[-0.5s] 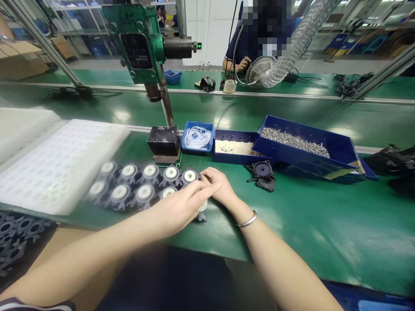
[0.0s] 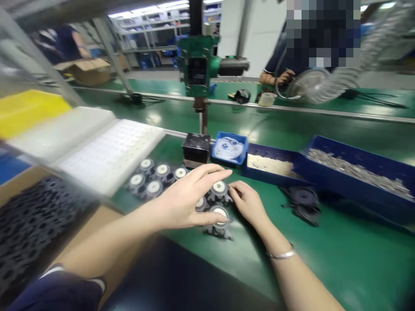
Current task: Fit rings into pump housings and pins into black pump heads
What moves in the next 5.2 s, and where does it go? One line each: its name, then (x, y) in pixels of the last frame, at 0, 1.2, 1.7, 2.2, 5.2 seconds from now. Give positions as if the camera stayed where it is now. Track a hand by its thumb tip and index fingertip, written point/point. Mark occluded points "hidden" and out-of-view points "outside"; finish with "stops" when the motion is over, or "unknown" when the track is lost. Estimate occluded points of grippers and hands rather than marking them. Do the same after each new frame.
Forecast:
white foam tray with holes: (112, 154) (96, 150) (95, 149) (93, 147) hidden
left hand: (224, 221)/(233, 177) (129, 165)/(130, 148) (124, 162)/(125, 147) (120, 159)/(120, 146) (222, 277)/(245, 276)

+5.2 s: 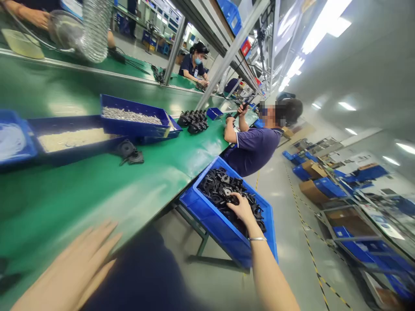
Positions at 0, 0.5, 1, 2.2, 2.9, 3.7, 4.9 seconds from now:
bunch of black pump heads: (232, 200) (252, 206) (252, 186) (151, 168) (156, 165) (152, 162) (135, 165)
left hand: (111, 262)/(125, 235) (111, 260)/(125, 236) (132, 246)/(136, 213) (143, 184)/(143, 172) (149, 179)/(148, 171) (133, 173)/(134, 166) (123, 184)/(96, 154)
right hand: (230, 204)/(232, 196) (249, 195)/(252, 196) (258, 183)/(257, 184) (158, 156)/(152, 157) (162, 158)/(159, 157) (163, 157)/(167, 148) (156, 152)/(155, 142)

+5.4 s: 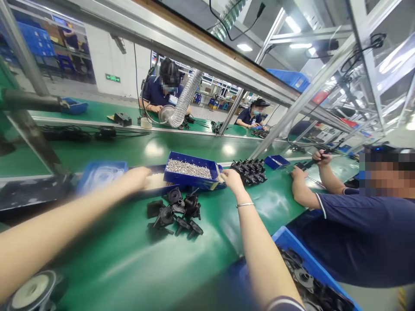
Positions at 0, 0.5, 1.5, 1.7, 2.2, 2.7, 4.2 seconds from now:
small metal pin: hidden hidden (151, 254) (140, 273) (136, 267) (144, 264) (155, 261)
tiny white pin cap: hidden hidden (136, 259) (131, 261) (130, 266) (124, 266) (156, 256)
left hand: (149, 182)/(151, 179) (150, 182)/(150, 182) (137, 259)/(137, 264) (132, 256)/(131, 263) (129, 264)/(133, 264) (125, 265)/(127, 268) (137, 259)/(142, 241)
right hand: (220, 168)/(221, 170) (215, 169)/(216, 170) (151, 256)/(153, 247) (145, 266)/(147, 264) (144, 265)/(144, 270) (148, 258)/(148, 260) (154, 262)/(152, 266)

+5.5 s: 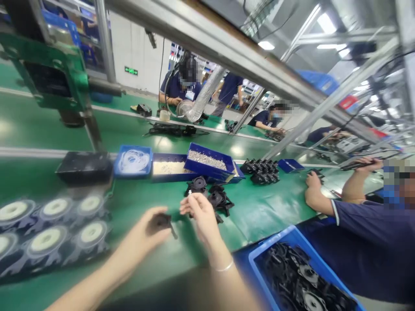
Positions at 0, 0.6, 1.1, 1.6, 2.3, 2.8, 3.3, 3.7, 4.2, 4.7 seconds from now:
black pump head: (162, 223) (156, 224) (153, 225) (158, 221) (153, 214) (147, 195) (143, 194) stops
small metal pin: (191, 196) (173, 219) (160, 232) (160, 232) (159, 209) (155, 193) stops
small metal pin: hidden hidden hidden hidden hidden hidden hidden (243, 161) (246, 165) (176, 226)
tiny white pin cap: (190, 192) (173, 215) (158, 229) hidden hidden hidden hidden hidden hidden hidden
tiny white pin cap: hidden hidden hidden hidden hidden hidden hidden hidden (188, 195) (169, 228)
left hand: (170, 226)/(166, 209) (162, 237)/(162, 204) (160, 235)/(163, 206) (152, 237)/(170, 212) (153, 219)/(157, 200) (144, 196)/(151, 187) unknown
right hand: (189, 197)/(185, 201) (172, 223)/(169, 230) (162, 237)/(158, 238) (163, 238)/(156, 241) (188, 203)/(187, 195) (235, 168)/(237, 171) (233, 170)/(233, 172) (243, 160)/(241, 162) (253, 163)/(250, 164) (183, 222)/(185, 229)

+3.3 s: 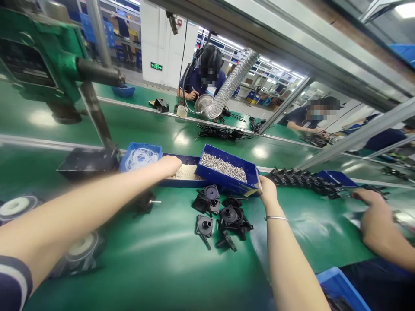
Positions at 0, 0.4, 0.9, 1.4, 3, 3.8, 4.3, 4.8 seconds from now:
black pump head: (205, 227) (205, 227) (205, 227) (205, 227) (202, 225) (161, 237) (158, 240) (159, 245)
small metal pin: hidden (268, 172) (276, 187) (170, 259) (203, 232) (191, 257) (162, 259) (161, 259)
tiny white pin cap: hidden hidden (188, 226) (161, 259) (203, 229) (192, 252) (161, 256) (159, 255)
right hand: (254, 182)/(253, 184) (269, 172)/(265, 173) (288, 187)/(282, 186) (179, 257)/(181, 267) (202, 242)/(199, 242) (189, 264)/(186, 267) (163, 268)/(159, 268) (163, 268)/(158, 273)

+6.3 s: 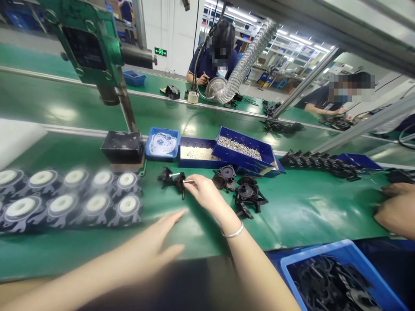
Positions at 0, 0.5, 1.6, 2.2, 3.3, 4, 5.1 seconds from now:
black pump head: hidden (219, 181) (219, 181) (219, 181) (219, 181) (219, 181) (186, 206)
small metal pin: hidden hidden hidden (297, 139) (185, 213) hidden (207, 209)
tiny white pin cap: hidden hidden hidden (213, 151) (181, 209) hidden (207, 205)
left hand: (183, 245)/(184, 212) (192, 158)/(192, 160) (206, 159)/(200, 158) (214, 152)/(209, 154) (182, 200)/(180, 212) (202, 223)/(198, 203) (191, 212)/(189, 190)
right hand: (186, 185)/(185, 184) (287, 142)/(283, 148) (282, 148)/(279, 152) (306, 137)/(298, 139) (193, 220)/(187, 217) unknown

